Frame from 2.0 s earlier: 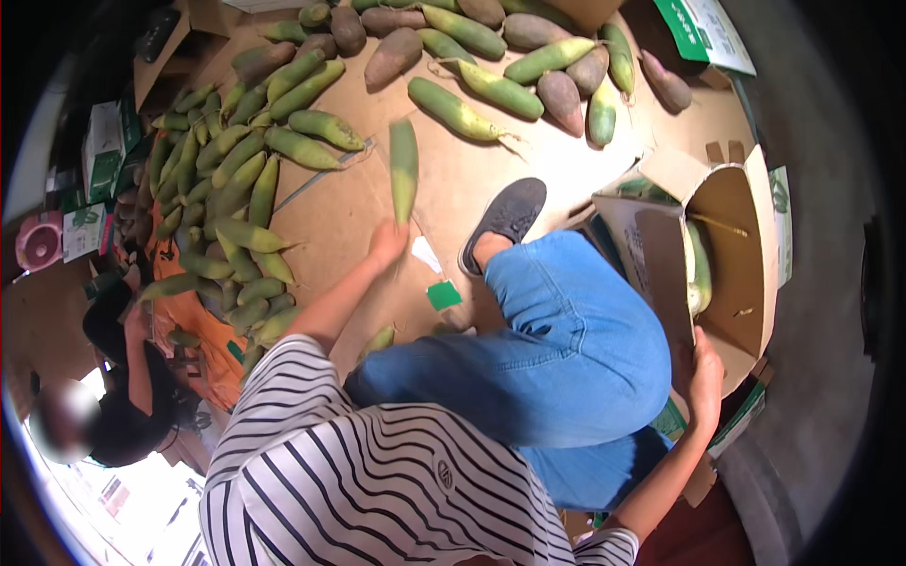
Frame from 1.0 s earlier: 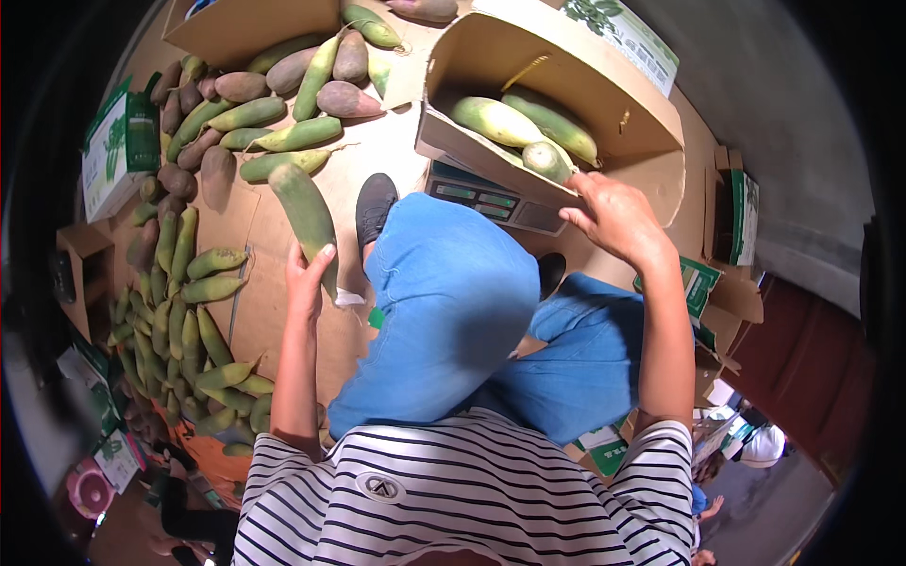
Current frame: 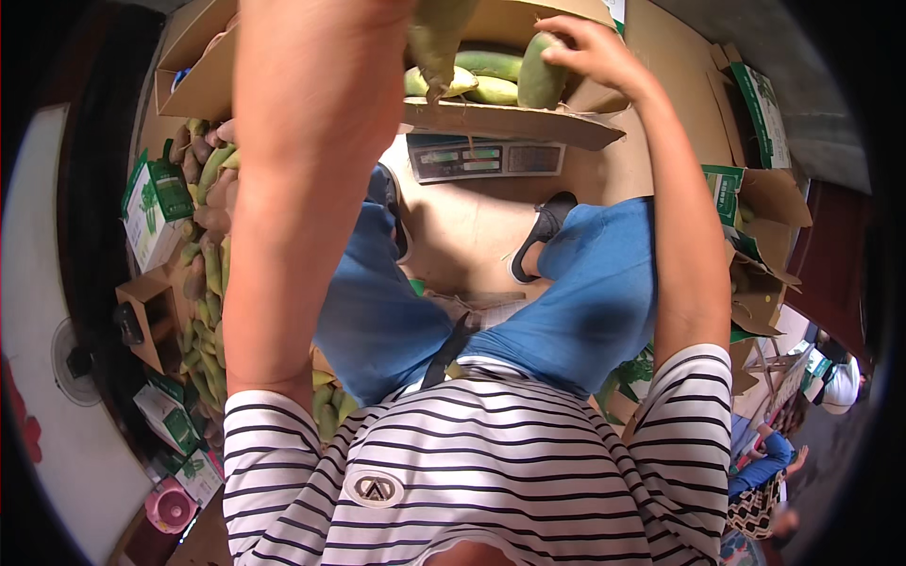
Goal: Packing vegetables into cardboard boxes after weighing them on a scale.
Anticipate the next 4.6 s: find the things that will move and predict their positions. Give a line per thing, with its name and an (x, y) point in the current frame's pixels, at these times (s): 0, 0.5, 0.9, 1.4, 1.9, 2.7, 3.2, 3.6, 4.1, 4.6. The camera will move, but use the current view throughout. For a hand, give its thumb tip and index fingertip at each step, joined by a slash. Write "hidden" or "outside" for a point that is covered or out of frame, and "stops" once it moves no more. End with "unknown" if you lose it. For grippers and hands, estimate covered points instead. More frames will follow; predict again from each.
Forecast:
long green radish: (439, 31) (290, 14) outside (577, 14) (544, 15) outside (275, 158) (294, 223) (229, 197) hidden
right hand: (548, 53)/(539, 28) (550, 48)/(548, 32) (566, 93)/(573, 92) (624, 29)/(615, 38) (617, 5)/(593, 7) (615, 4)/outside (620, 18)/(598, 13) (571, 33)/(553, 42) (548, 71)/(552, 59) (501, 104)/(528, 104)

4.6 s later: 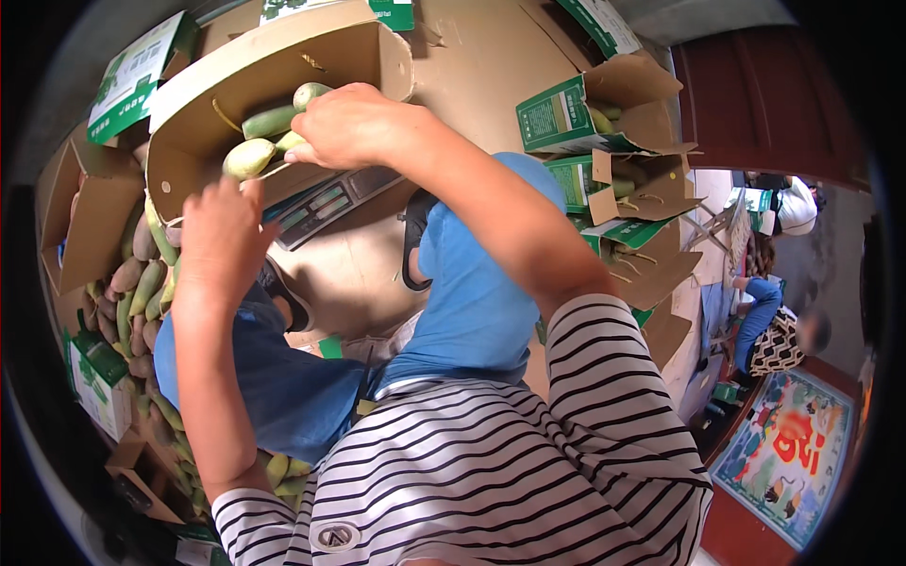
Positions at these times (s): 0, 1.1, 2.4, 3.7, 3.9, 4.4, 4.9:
left hand: (272, 219)/(258, 177) (306, 213)/(291, 174) (304, 214)/(296, 172) (311, 224)/(290, 188) (318, 215)/(297, 188) (362, 212)/(359, 200) (351, 199)/(346, 189)
right hand: (296, 161)/(325, 142) (549, 119)/(536, 131) (550, 275)/(546, 284) (506, 235)/(501, 235) (504, 203)/(497, 207) (459, 140)/(440, 144) (453, 160)/(439, 173)

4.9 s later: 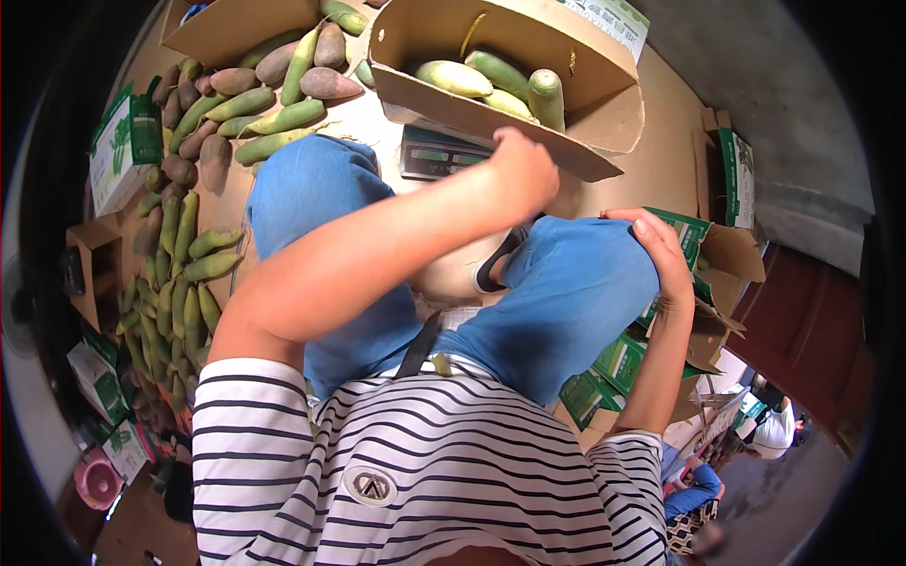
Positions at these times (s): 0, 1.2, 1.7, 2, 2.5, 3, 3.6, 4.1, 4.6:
left hand: (530, 182)/(528, 171) (494, 117)/(495, 111) (483, 118)/(489, 111) (484, 117)/(488, 112) (490, 116)/(490, 113) (511, 107)/(514, 99) (554, 49)/(545, 65) outside/(513, 15) outside/(501, 12)
right hand: (638, 221)/(612, 220) (615, 236)/(613, 220) (615, 234)/(613, 218) (613, 233)/(612, 216) (615, 233)/(614, 222) (615, 231)/(614, 218) stops

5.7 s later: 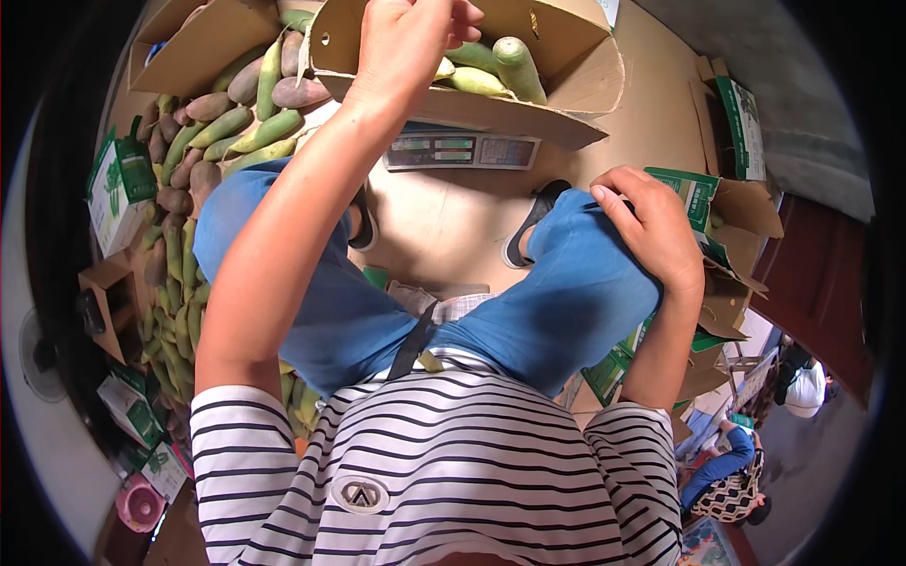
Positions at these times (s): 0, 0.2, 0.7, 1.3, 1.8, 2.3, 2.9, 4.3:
green and white cardboard radish box: (467, 64) (467, 64) (467, 64) (473, 50) (474, 53) (477, 49) (453, 49) (477, 56)
green and white cardboard radish box: (606, 382) (606, 382) (606, 382) (606, 382) (606, 382) (606, 382) (606, 382) (622, 410)
left hand: outside outside outside (324, 36)/(306, 40) (318, 33)/(304, 43) (314, 33)/(302, 41) (300, 31)/(292, 35) (282, 18)/(269, 24)
right hand: (601, 193)/(606, 193) (602, 192)/(608, 194) (624, 180)/(623, 182) (614, 86)/(636, 116) (596, 87)/(594, 98) (595, 90)/(591, 93) (619, 66)/(612, 91) (599, 444)/(586, 450)

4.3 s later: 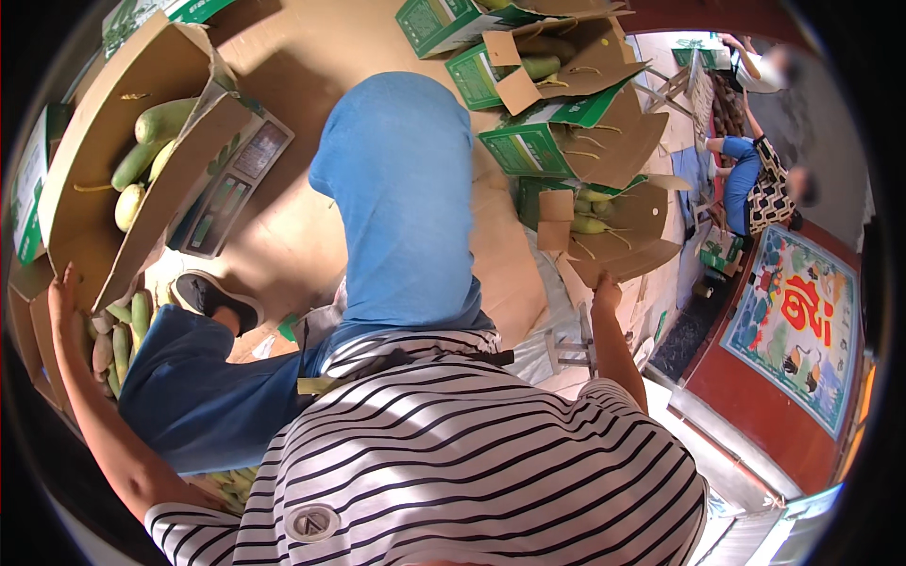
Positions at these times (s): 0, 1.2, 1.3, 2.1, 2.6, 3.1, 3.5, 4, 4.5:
green and white cardboard radish box: (595, 226) (582, 252) (566, 251) stops
green and white cardboard radish box: (573, 141) (573, 141) (573, 141) (583, 183) (580, 194) (570, 195) stops
green and white cardboard radish box: (538, 68) (538, 68) (538, 68) (538, 68) (538, 68) (551, 89) (569, 138) (534, 123) (534, 123)
green and white cardboard radish box: (474, 20) (474, 20) (474, 20) (474, 20) (474, 20) (474, 20) (474, 20) outside (530, 67)
right hand: (606, 268)/(600, 281) (656, 279)/(656, 293) (672, 225)/(670, 242) (633, 219)/(632, 234) (654, 134)/(654, 155) (613, 122)/(616, 135) (629, 170)/(634, 188) (589, 18)/(590, 37) (619, 100)/(625, 113)

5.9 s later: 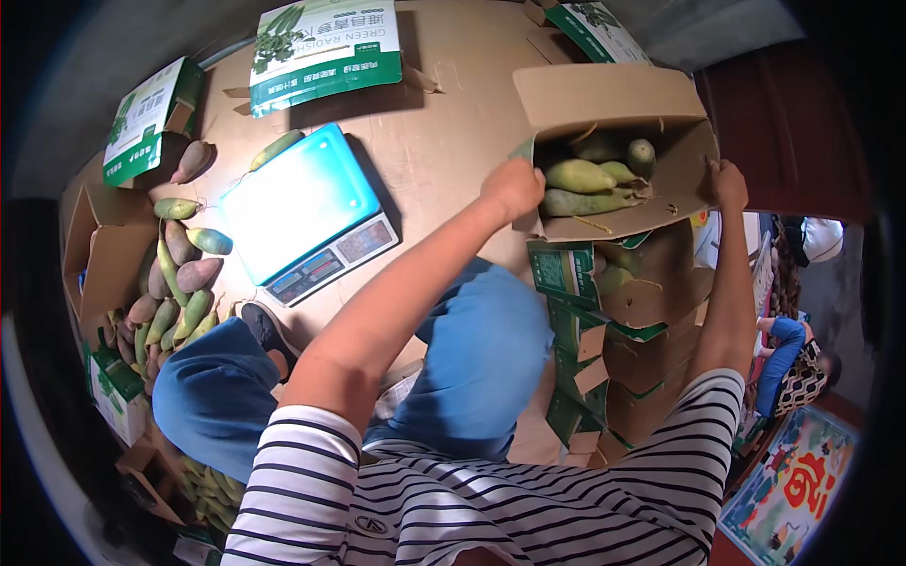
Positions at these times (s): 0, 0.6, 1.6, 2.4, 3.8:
green and white cardboard radish box: (616, 158) (608, 176) hidden hidden hidden
green and white cardboard radish box: (328, 57) (328, 57) (322, 52) (340, 47) (121, 294)
left hand: (537, 170)/(522, 181) (324, 340)/(321, 324) (318, 354)/(317, 327) (320, 344)/(316, 315) (317, 299)/(319, 272)
right hand: (709, 160)/(715, 171) (558, 137)/(564, 137) (408, 74)/(406, 88) outside (204, 285)/(201, 279)

